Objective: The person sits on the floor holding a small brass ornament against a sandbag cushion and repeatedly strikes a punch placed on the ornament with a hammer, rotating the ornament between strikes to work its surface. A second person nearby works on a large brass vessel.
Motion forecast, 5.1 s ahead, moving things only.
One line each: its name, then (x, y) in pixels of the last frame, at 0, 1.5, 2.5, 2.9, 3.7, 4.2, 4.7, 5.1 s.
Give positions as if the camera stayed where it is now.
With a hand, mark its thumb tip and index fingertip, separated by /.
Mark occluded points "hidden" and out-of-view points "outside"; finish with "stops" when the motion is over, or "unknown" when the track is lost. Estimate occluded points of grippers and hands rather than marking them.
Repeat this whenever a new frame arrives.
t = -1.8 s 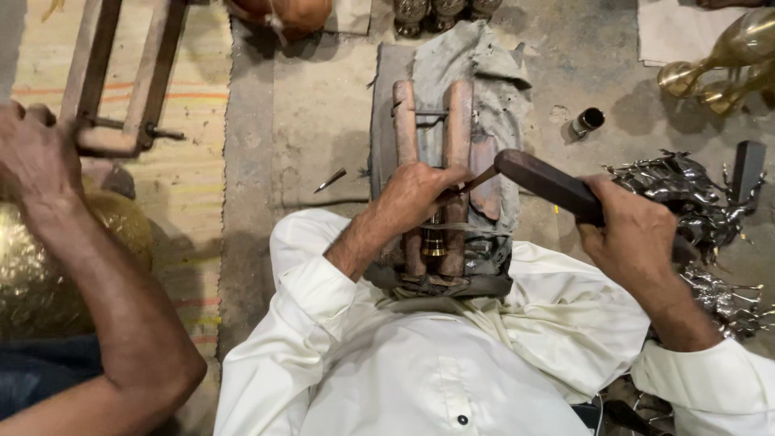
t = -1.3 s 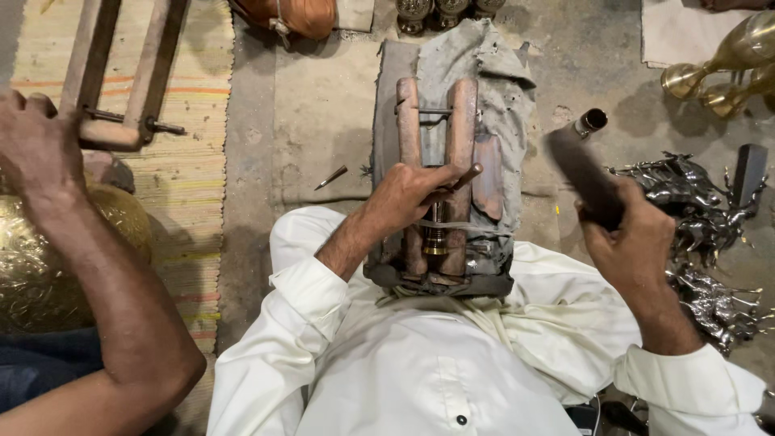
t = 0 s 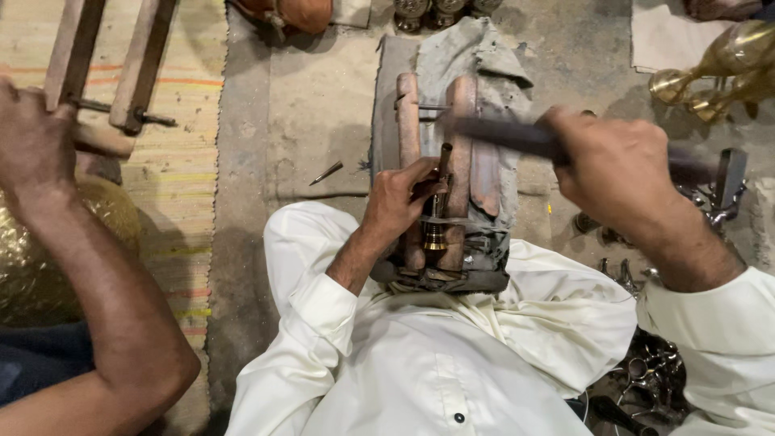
dark wooden striking stick: (581, 148) (517, 143) (499, 130) (488, 125) (515, 188) (563, 228) (601, 245) (591, 247)
slim metal punch: (443, 163) (411, 189) (408, 197) (404, 200) (437, 183) (486, 199) (495, 211) (487, 194)
left hand: (441, 186)/(436, 163) (429, 194)/(419, 175) (430, 201)/(414, 193) (433, 202)/(418, 197) (449, 196)/(451, 173) (467, 207)/(487, 190) (472, 205)/(501, 200) (471, 209)/(489, 191)
right hand: (562, 153)/(553, 126) (504, 159)/(493, 128) (457, 144)/(450, 125) (441, 145)/(432, 117) (513, 214)/(510, 182) (568, 248)/(584, 217) (566, 262)/(589, 238) (559, 263)/(586, 245)

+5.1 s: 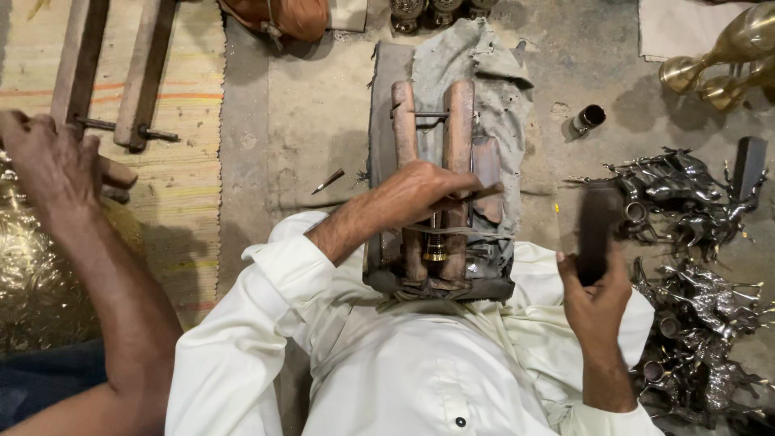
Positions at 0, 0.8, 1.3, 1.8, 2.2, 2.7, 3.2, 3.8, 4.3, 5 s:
dark wooden striking stick: (593, 236) (539, 240) (574, 215) (574, 166) (534, 113) (515, 100) (545, 112) (579, 106) (620, 136) (602, 173)
slim metal punch: (477, 193) (467, 187) (469, 190) (442, 179) (409, 171) (399, 178) (394, 178) (416, 176) (453, 173) (469, 184)
left hand: (462, 210)/(479, 190) (450, 197)/(471, 175) (446, 193)/(473, 180) (437, 190)/(441, 167) (426, 188)/(417, 176) (423, 190)/(407, 184) (417, 187)/(405, 176) (435, 188)/(422, 175) (452, 189)/(450, 167) (448, 199)/(462, 177)
right hand: (561, 256)/(588, 234) (536, 267)/(552, 244) (583, 229)/(589, 198) (567, 179)/(562, 143) (519, 113)/(491, 96) (471, 116)/(457, 99) (517, 128)/(492, 105) (534, 116)/(501, 94) (590, 143)/(566, 115) (606, 201)/(608, 153)

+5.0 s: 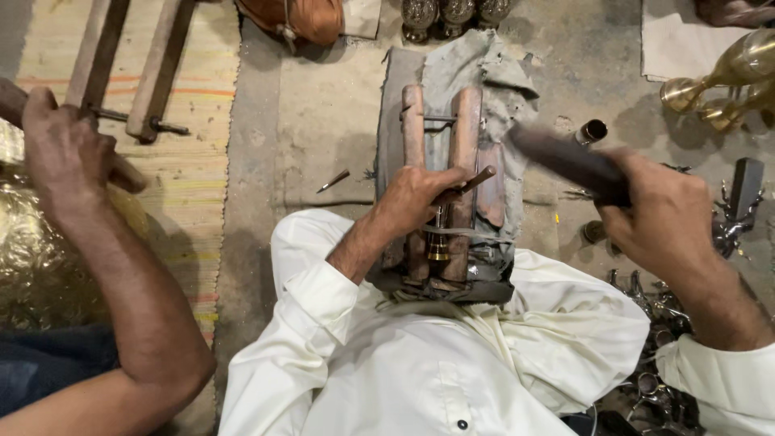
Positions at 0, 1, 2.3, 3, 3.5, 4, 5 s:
dark wooden striking stick: (599, 176) (593, 201) (558, 204) (559, 211) (561, 162) (595, 143) (599, 186)
slim metal punch: (472, 183) (460, 182) (489, 183) (434, 155) (431, 181) (448, 173) (480, 177)
left hand: (451, 197)/(466, 176) (451, 195)/(463, 173) (465, 195)/(483, 176) (451, 181)/(443, 157) (449, 188)/(436, 172) (457, 190)/(445, 170) (464, 197)/(477, 171)
right hand: (603, 203)/(605, 157) (588, 216)/(588, 176) (553, 230)/(568, 199) (566, 241)/(574, 199) (541, 157)/(537, 134) (578, 146)/(575, 114) (601, 215)/(611, 168)

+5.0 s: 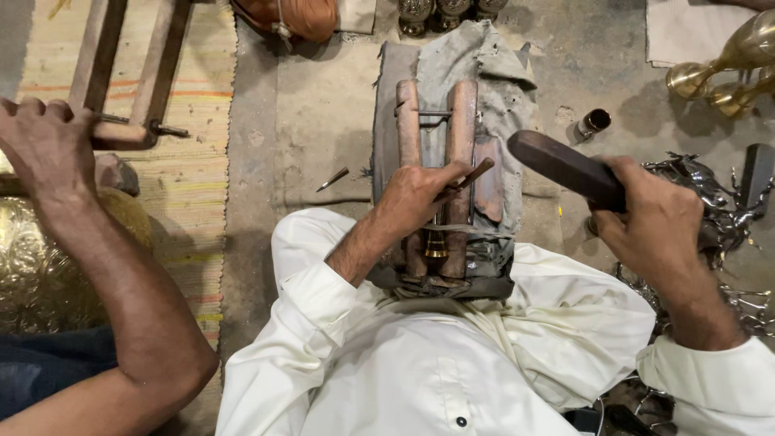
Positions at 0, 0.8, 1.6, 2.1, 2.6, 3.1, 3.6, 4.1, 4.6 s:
dark wooden striking stick: (593, 182) (576, 203) (452, 150) (543, 189) (583, 197) (599, 145) (561, 109) (589, 100) (573, 104)
slim metal punch: (472, 176) (466, 183) (382, 179) (485, 176) (479, 178) (435, 166) (431, 165) (421, 161) (418, 170)
small black and brass vase: (436, 231) (436, 231) (442, 207) stops
left hand: (457, 196)/(469, 170) (458, 197)/(479, 171) (401, 205)/(395, 181) (464, 194)/(480, 168) (454, 190)/(476, 168) (440, 180)/(432, 161) (442, 183)/(430, 164) (440, 179)/(428, 168) (439, 180)/(422, 174)
right hand: (596, 211)/(604, 163) (578, 228)/(590, 193) (443, 188)/(442, 170) (529, 223)/(540, 200) (584, 223)/(590, 174) (566, 144)/(540, 117) (548, 112)/(529, 81) (548, 103)/(526, 84) (521, 117)/(497, 94)

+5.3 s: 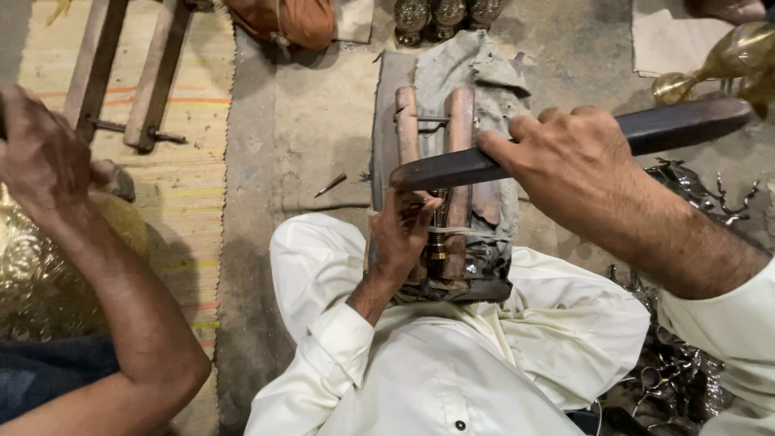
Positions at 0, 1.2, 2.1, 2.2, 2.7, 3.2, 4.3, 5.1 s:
dark wooden striking stick: (569, 144) (535, 166) (527, 292) (523, 297) (520, 297) (520, 298) (568, 195) (555, 218)
slim metal punch: (414, 197) (420, 195) (437, 177) (438, 175) (413, 174) (420, 159) (487, 174) (495, 185)
left hand: (436, 201)/(421, 189) (435, 203)/(420, 181) (443, 190)/(430, 166) (453, 198)/(437, 174) (432, 187)/(428, 163) (422, 170)/(432, 154) (468, 191)/(479, 168) (468, 195)/(484, 179)
right hand: (533, 159)/(498, 129) (537, 166)/(528, 136) (510, 278)/(511, 273) (506, 280)/(507, 281) (504, 273)/(502, 277) (506, 277)/(502, 277) (563, 216)/(582, 189) (551, 241)/(568, 215)

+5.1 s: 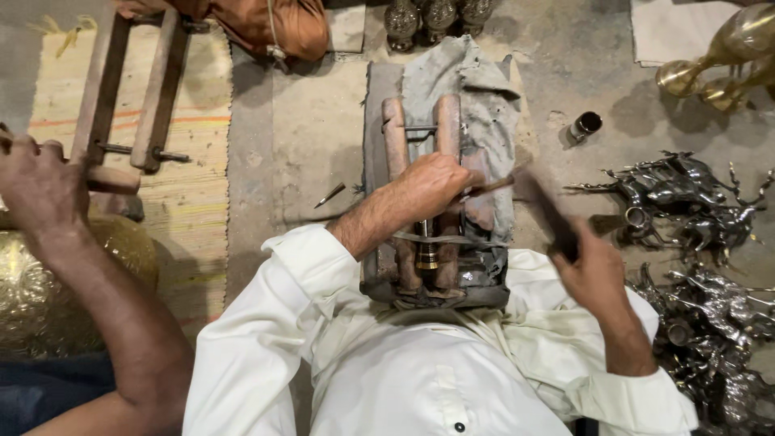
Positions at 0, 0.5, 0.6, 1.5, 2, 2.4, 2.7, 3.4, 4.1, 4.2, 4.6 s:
dark wooden striking stick: (551, 218) (554, 201) (574, 189) (568, 153) (567, 155) (553, 165) (579, 176) (536, 198) (458, 160) (495, 170) (569, 177)
slim metal punch: (487, 188) (476, 180) (475, 177) (434, 178) (417, 193) (439, 172) (458, 180) (402, 150) (391, 173) (417, 171) (475, 167)
small black and brass vase: (426, 241) (426, 241) (426, 241) (426, 241) (426, 241) (426, 241) (426, 241) (426, 241) (424, 222) (423, 232) (423, 232)
left hand: (461, 198)/(476, 182) (448, 190)/(468, 172) (451, 194)/(466, 172) (441, 187)/(429, 174) (427, 197)/(417, 182) (440, 193)/(439, 169) (447, 199)/(455, 175) (419, 173)/(413, 148) (412, 185)/(409, 162) (435, 188)/(432, 160) (453, 189)/(468, 163)
right hand: (548, 241)/(564, 214) (563, 228)/(575, 191) (572, 220)/(582, 183) (551, 153)/(543, 135) (540, 158)/(528, 137) (556, 182)/(555, 148) (584, 200)/(578, 157) (534, 229)/(547, 195) (443, 195)/(447, 181) (469, 195)/(470, 176) (544, 210)/(563, 185)

